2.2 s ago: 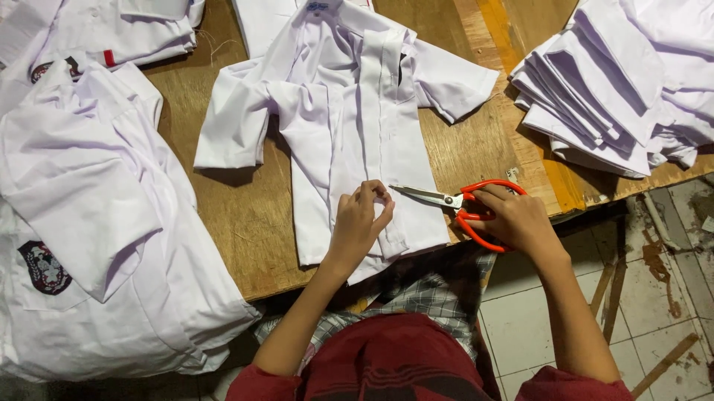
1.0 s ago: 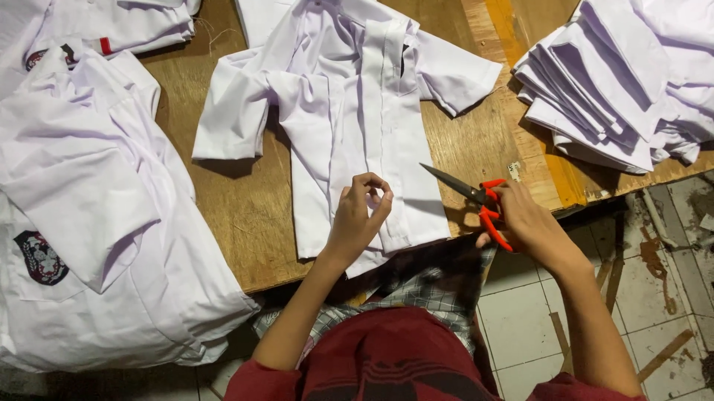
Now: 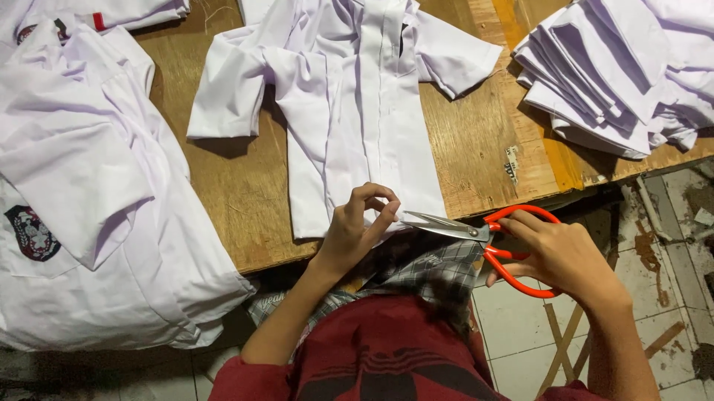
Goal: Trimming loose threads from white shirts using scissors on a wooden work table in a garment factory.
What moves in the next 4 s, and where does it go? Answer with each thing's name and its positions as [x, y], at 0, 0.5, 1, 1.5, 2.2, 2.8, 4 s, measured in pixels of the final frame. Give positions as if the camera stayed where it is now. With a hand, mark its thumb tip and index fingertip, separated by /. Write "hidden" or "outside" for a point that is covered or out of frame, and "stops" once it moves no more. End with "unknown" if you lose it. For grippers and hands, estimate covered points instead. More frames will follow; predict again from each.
red-handled scissors: [482, 234] [479, 239] [474, 244] [472, 234] [470, 227] [469, 225] [471, 208]
left hand: [397, 212]/[386, 196] [405, 212]/[396, 195] [404, 210]/[395, 191] [402, 207]/[392, 189] [400, 206]/[391, 187] [401, 204]/[390, 186] [350, 170]/[354, 159]
right hand: [487, 267]/[498, 228] [492, 268]/[504, 233] [484, 272]/[500, 240] [484, 261]/[494, 227] [485, 246]/[492, 219] [483, 245]/[486, 215] [475, 223]/[491, 204]

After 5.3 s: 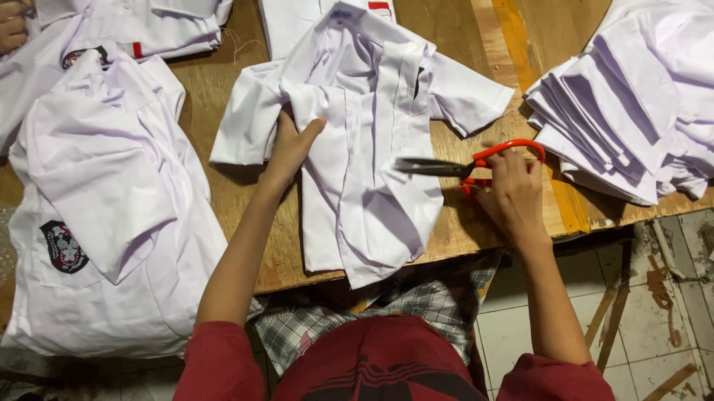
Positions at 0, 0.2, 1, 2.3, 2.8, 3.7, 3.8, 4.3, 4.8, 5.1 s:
red-handled scissors: [465, 172] [472, 173] [452, 132] [416, 63] [438, 35] [447, 76] [447, 77] [439, 87] stops
white short-sleeved shirt with badge: [363, 136] [361, 134] [313, 110] [311, 110] [328, 98] [326, 96] stops
left hand: [321, 119]/[289, 100] [318, 118]/[290, 92] [243, 65]/[194, 66] [299, 109]/[288, 111] [296, 111]/[253, 94] [385, 196]/[384, 191] [383, 193]/[381, 190] [377, 188]/[380, 189] [381, 193]/[380, 189] [382, 192]/[377, 189]
right hand: [472, 186]/[484, 157] [481, 189]/[491, 167] [450, 156]/[477, 134] [393, 95]/[415, 76] [420, 68]/[441, 48] [435, 96]/[451, 81] [431, 98]/[453, 81] [423, 107]/[444, 93] [422, 108]/[446, 89] [431, 108]/[451, 95]

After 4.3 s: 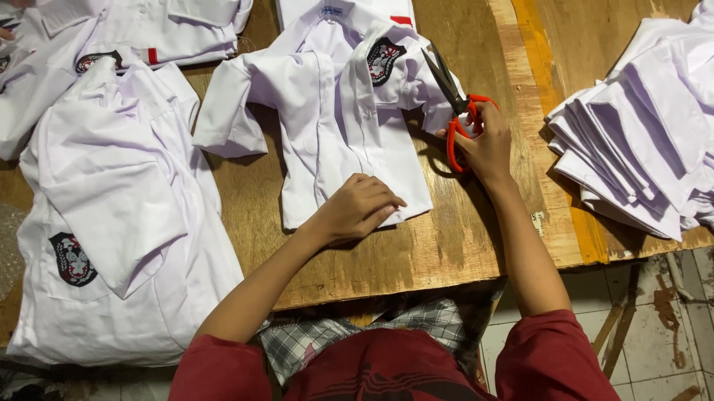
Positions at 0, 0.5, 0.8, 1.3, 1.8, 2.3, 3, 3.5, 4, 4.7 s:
red-handled scissors: [462, 107] [463, 104] [464, 105] [472, 150] [477, 230] [468, 227] [465, 231] [464, 230] [461, 229] [487, 220]
right hand: [444, 126]/[467, 113] [442, 127]/[469, 109] [451, 126]/[473, 115] [472, 171]/[486, 146] [488, 246]/[504, 222] [479, 249]/[492, 221] [473, 248]/[490, 228] [470, 251]/[490, 229] [473, 248]/[486, 222] [490, 238]/[514, 227]

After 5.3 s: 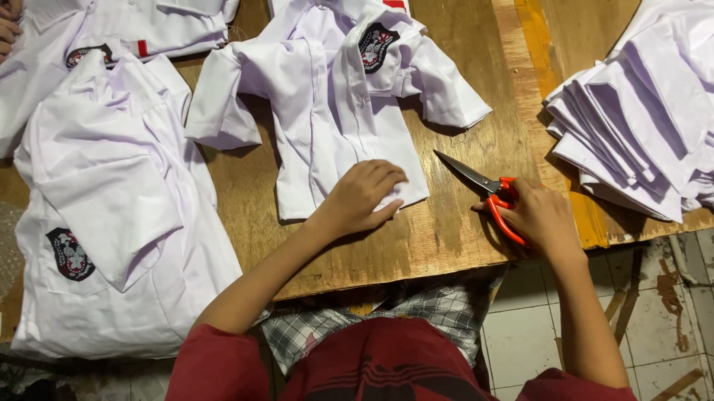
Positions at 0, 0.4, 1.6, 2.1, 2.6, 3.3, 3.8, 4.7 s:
red-handled scissors: [495, 188] [475, 184] [463, 182] stops
left hand: [403, 206]/[407, 181] [407, 178]/[408, 162] [366, 65]/[369, 70] [383, 67]/[383, 71] [376, 65]/[378, 68] [380, 112]/[388, 92] [382, 243]/[373, 206] [381, 236]/[377, 224]
right hand: [486, 209]/[515, 193] [484, 206]/[501, 191] [437, 89]/[432, 75] [397, 90]/[407, 86] [466, 74]/[469, 73] [466, 131]/[460, 117] [389, 175]/[383, 169] [393, 232]/[393, 212]

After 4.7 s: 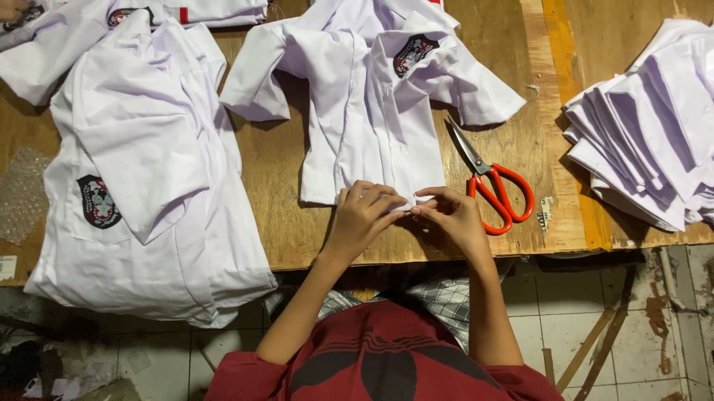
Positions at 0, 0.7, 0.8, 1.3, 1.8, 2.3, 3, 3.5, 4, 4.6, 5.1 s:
red-handled scissors: [482, 169] [482, 169] [483, 169] [483, 174] [467, 188] [446, 206] [446, 214] [445, 214] [449, 214] [462, 173] [450, 185]
left hand: [402, 214]/[399, 202] [389, 207]/[391, 196] [388, 207]/[390, 192] [394, 205]/[385, 189] [390, 193]/[388, 193] [380, 188]/[378, 188] [381, 189]/[377, 189] [382, 192]/[380, 193] [387, 192]/[385, 193] [441, 252]/[443, 232] [374, 215]/[365, 206]
right hand: [413, 211]/[415, 192] [449, 192]/[450, 184] [481, 189]/[483, 179] [487, 211]/[503, 191] [460, 230]/[482, 186] [443, 240]/[463, 201] [445, 243]/[463, 210] [449, 236]/[458, 209] [458, 234]/[464, 210] [463, 196]/[477, 175] [448, 205]/[461, 184]

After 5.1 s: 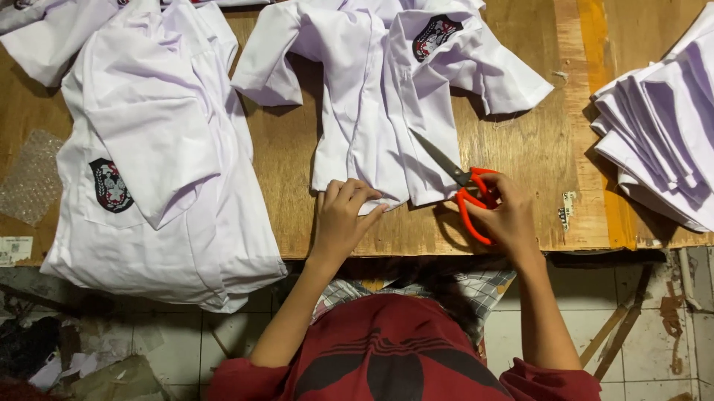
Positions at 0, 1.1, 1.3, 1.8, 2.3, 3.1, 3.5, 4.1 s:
red-handled scissors: [465, 180] [511, 164] [534, 179] [530, 176] [518, 168] stops
white short-sleeved shirt with badge: [385, 87] [385, 88] [386, 91] [384, 92] [384, 95] stops
left hand: [385, 209]/[376, 199] [357, 180]/[341, 164] [369, 188]/[348, 171] [365, 210]/[364, 181] [380, 244]/[377, 202] [318, 202]/[335, 177] [370, 163]/[368, 154] [321, 151]/[324, 155]
right hand: [462, 200]/[477, 180] [502, 186]/[527, 168] [530, 199]/[550, 183] [534, 196]/[547, 174] [516, 161]/[530, 139] [387, 183]/[381, 181] [381, 187]/[376, 182] [382, 181]/[377, 178]

